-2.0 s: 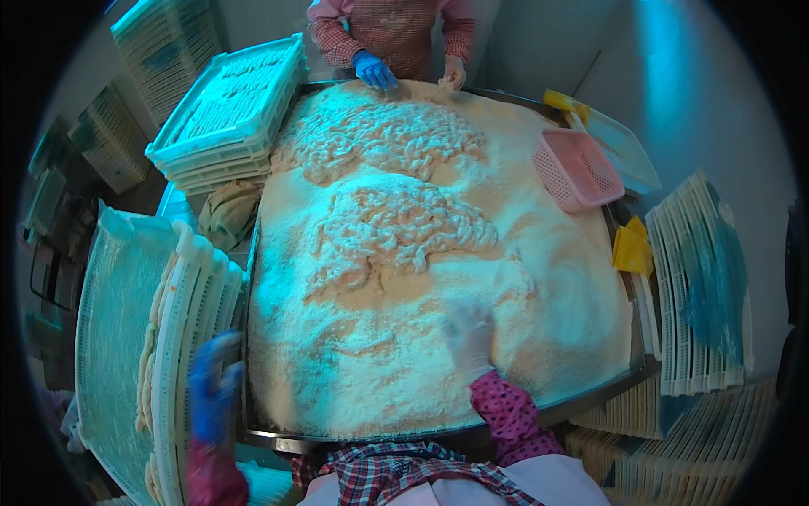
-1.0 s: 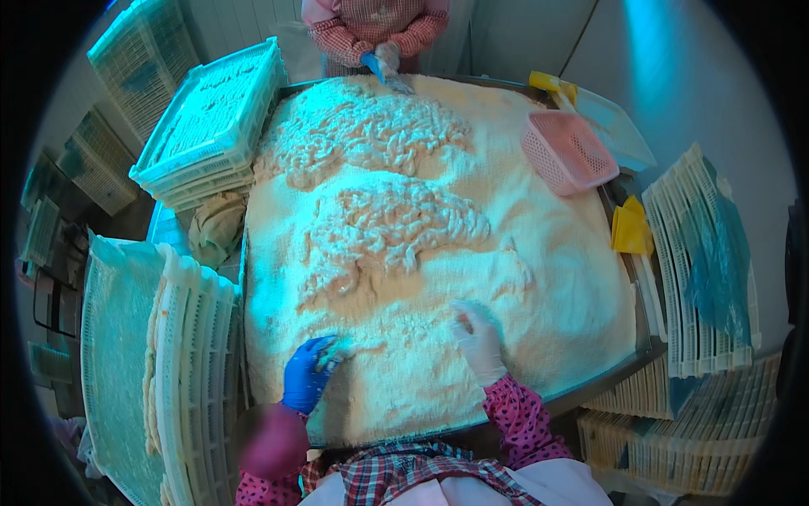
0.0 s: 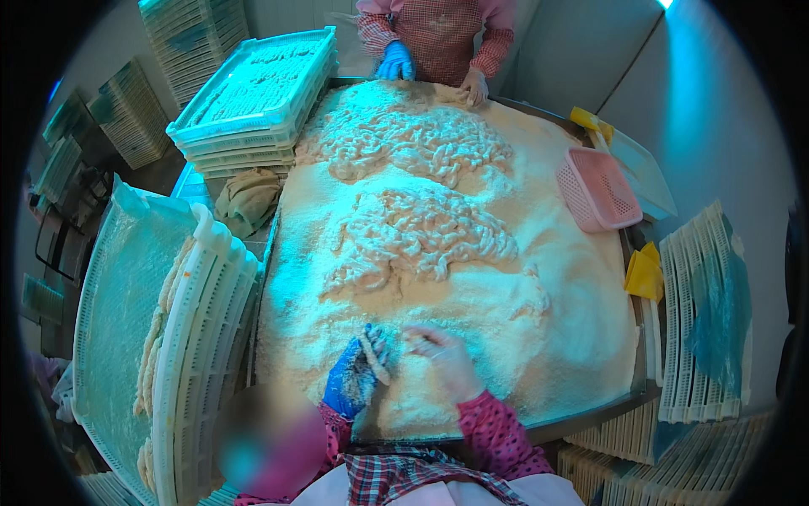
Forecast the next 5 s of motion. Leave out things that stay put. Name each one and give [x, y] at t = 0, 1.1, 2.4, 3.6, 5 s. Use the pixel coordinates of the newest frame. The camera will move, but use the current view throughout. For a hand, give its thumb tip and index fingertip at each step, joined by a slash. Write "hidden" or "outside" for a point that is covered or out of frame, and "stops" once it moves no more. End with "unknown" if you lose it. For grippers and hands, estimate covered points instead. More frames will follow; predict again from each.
breaded meat strip: [374, 358] [285, 388] [351, 377] hidden hidden
left hand: [351, 340]/[365, 326] [269, 369]/[281, 353] [338, 350]/[339, 311] [391, 420]/[384, 348] unknown
right hand: [415, 343]/[408, 328] [425, 338]/[419, 323] [357, 421]/[348, 363] [382, 406]/[386, 331] [502, 348]/[508, 341]

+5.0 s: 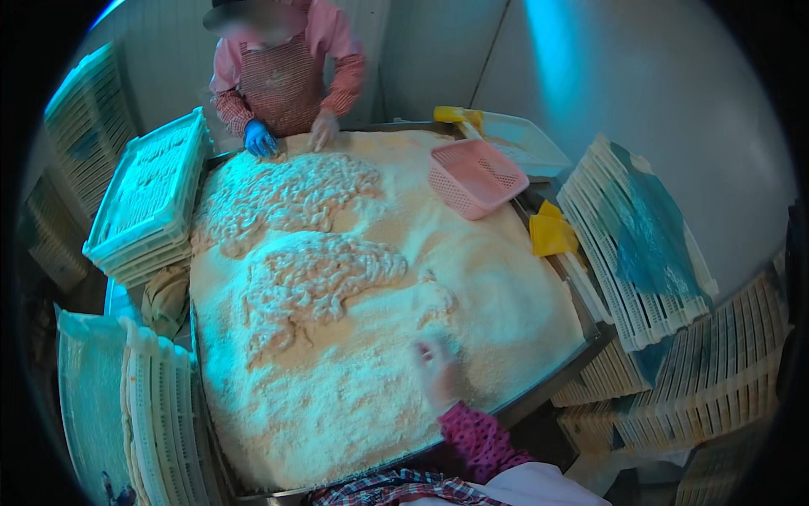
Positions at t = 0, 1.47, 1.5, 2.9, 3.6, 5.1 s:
breaded meat strip: hidden [348, 358] [348, 358] [307, 390] hidden [289, 409]
right hand: [428, 360]/[431, 352] [383, 367]/[389, 349] [386, 363]/[394, 345] [381, 370]/[378, 349] [315, 421]/[294, 395] [371, 362]/[365, 356]

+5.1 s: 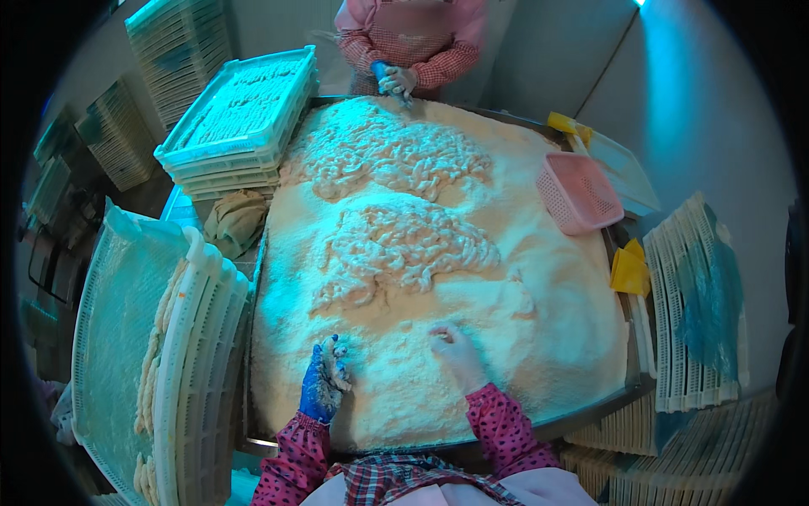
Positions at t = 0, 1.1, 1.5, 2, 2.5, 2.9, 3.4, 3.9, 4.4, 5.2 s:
breaded meat strip: [336, 366] [388, 376] [369, 382] [348, 388] [331, 393] [133, 469] hidden hidden hidden hidden
breaded meat strip: hidden hidden hidden hidden hidden hidden hidden [405, 359] [390, 361] [365, 363]
left hand: [317, 346]/[336, 336] [392, 381]/[383, 329] [407, 366]/[407, 335] [384, 390]/[385, 347] [293, 365]/[325, 349] [102, 436]/[118, 432] [102, 430]/[103, 413] [392, 390]/[391, 352] [379, 374]/[382, 353] [349, 345]/[361, 332]
right hand: [434, 339]/[429, 332] [369, 417]/[389, 362] [383, 407]/[409, 355] [378, 422]/[398, 362] [444, 364]/[464, 320] [531, 289]/[538, 276] [472, 332]/[472, 313] [410, 362]/[411, 344] [432, 370]/[430, 348] [442, 360]/[440, 345]

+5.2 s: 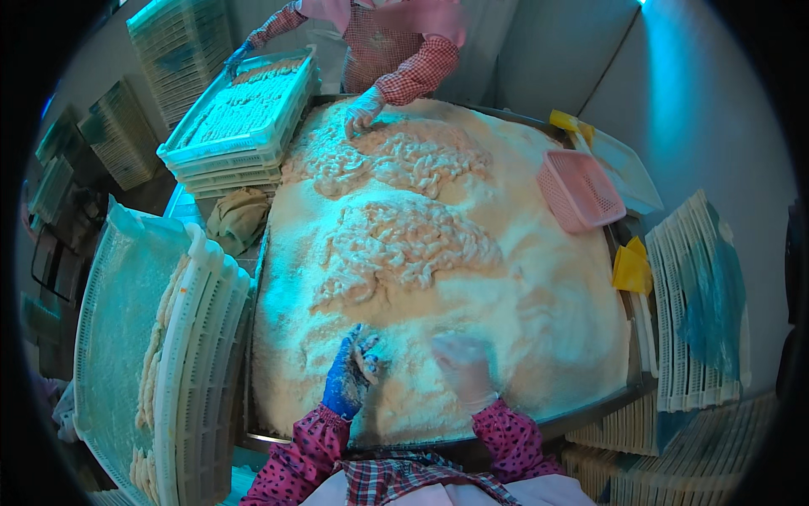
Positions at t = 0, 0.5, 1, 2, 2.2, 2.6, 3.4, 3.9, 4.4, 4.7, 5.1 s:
breaded meat strip: [364, 361] [365, 352] [287, 368] [141, 383] [145, 380] hidden hidden hidden hidden hidden hidden
breaded meat strip: hidden hidden hidden hidden hidden hidden hidden [390, 350] [406, 335] [396, 341] [372, 342]
left hand: [348, 342]/[361, 330] [345, 347]/[359, 328] [370, 389]/[360, 352] [125, 349]/[136, 338] [124, 366]/[133, 354] [164, 409]/[155, 372] [366, 374]/[374, 350] [384, 359]/[381, 337] [383, 365]/[392, 341] [386, 360]/[381, 342] [371, 365]/[396, 355]
right hand: [440, 357]/[438, 342] [384, 385]/[380, 363] [366, 400]/[356, 357] [381, 292]/[385, 281] [383, 287]/[387, 280] [399, 361]/[397, 353] [399, 376]/[404, 330] [402, 356]/[398, 324] [456, 337]/[461, 315] [438, 337]/[438, 320] [388, 363]/[389, 331]

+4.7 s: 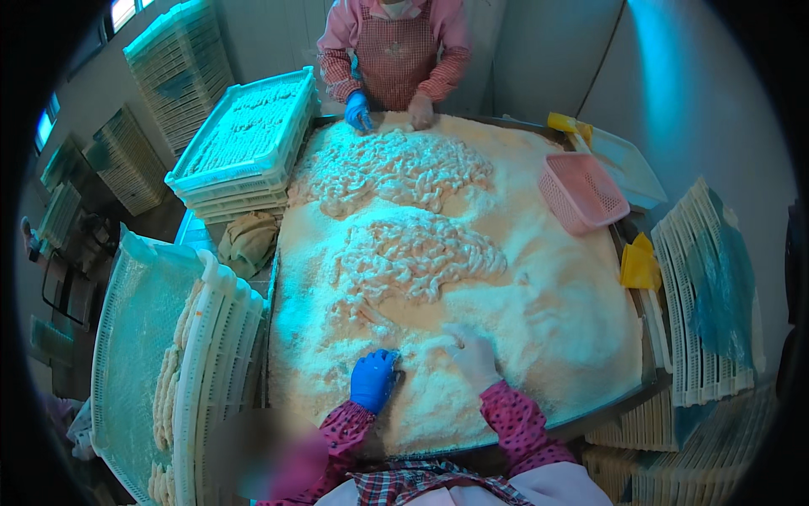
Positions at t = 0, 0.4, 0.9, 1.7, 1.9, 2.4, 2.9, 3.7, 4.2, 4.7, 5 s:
breaded meat strip: [407, 354] [383, 356] [348, 358] [342, 396] [108, 383] [153, 387] stops
breaded meat strip: hidden hidden hidden hidden hidden hidden hidden hidden [403, 373] [354, 361] [384, 376]
left hand: [398, 373]/[392, 356] [382, 379]/[405, 368] [355, 366]/[361, 360] [308, 380]/[337, 364] [99, 372]/[106, 352] [137, 367]/[146, 358] [137, 425]/[137, 408] [140, 431]/[136, 412] [392, 393]/[394, 371] [350, 365]/[353, 354] [385, 384]/[382, 370]
right hand: [447, 348]/[446, 331] [398, 376]/[397, 345] [431, 355]/[431, 339] [409, 385]/[405, 371] [414, 369]/[408, 350] [406, 358]/[394, 355] [444, 396]/[433, 388] [447, 360]/[437, 356] [445, 357]/[436, 343] [464, 348]/[462, 339] [432, 368]/[433, 360]

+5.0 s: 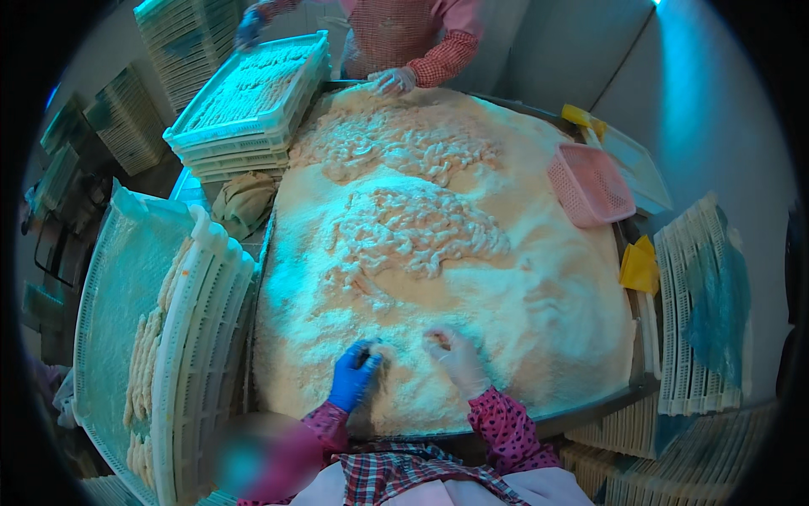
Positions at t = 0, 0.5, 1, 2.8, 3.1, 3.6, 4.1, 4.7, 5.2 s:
breaded meat strip: [377, 350] [384, 362] hidden [137, 421] [127, 424] stops
breaded meat strip: hidden hidden hidden [398, 290] [371, 291] [398, 318] [393, 338] [385, 333] [360, 362]
left hand: [377, 358]/[375, 343] [364, 346]/[382, 328] [385, 350]/[396, 321] [108, 430]/[125, 428] [132, 437]/[119, 414] [394, 343]/[381, 318] [382, 356]/[383, 334] [383, 342]/[388, 336] [336, 340]/[362, 329]
right hand: [426, 347]/[428, 338] [422, 359]/[422, 341] [398, 355]/[398, 318] [392, 296]/[399, 285] [396, 312]/[398, 303] [401, 314]/[416, 288] [425, 307]/[426, 295] [421, 333]/[425, 307] [374, 370]/[374, 332]

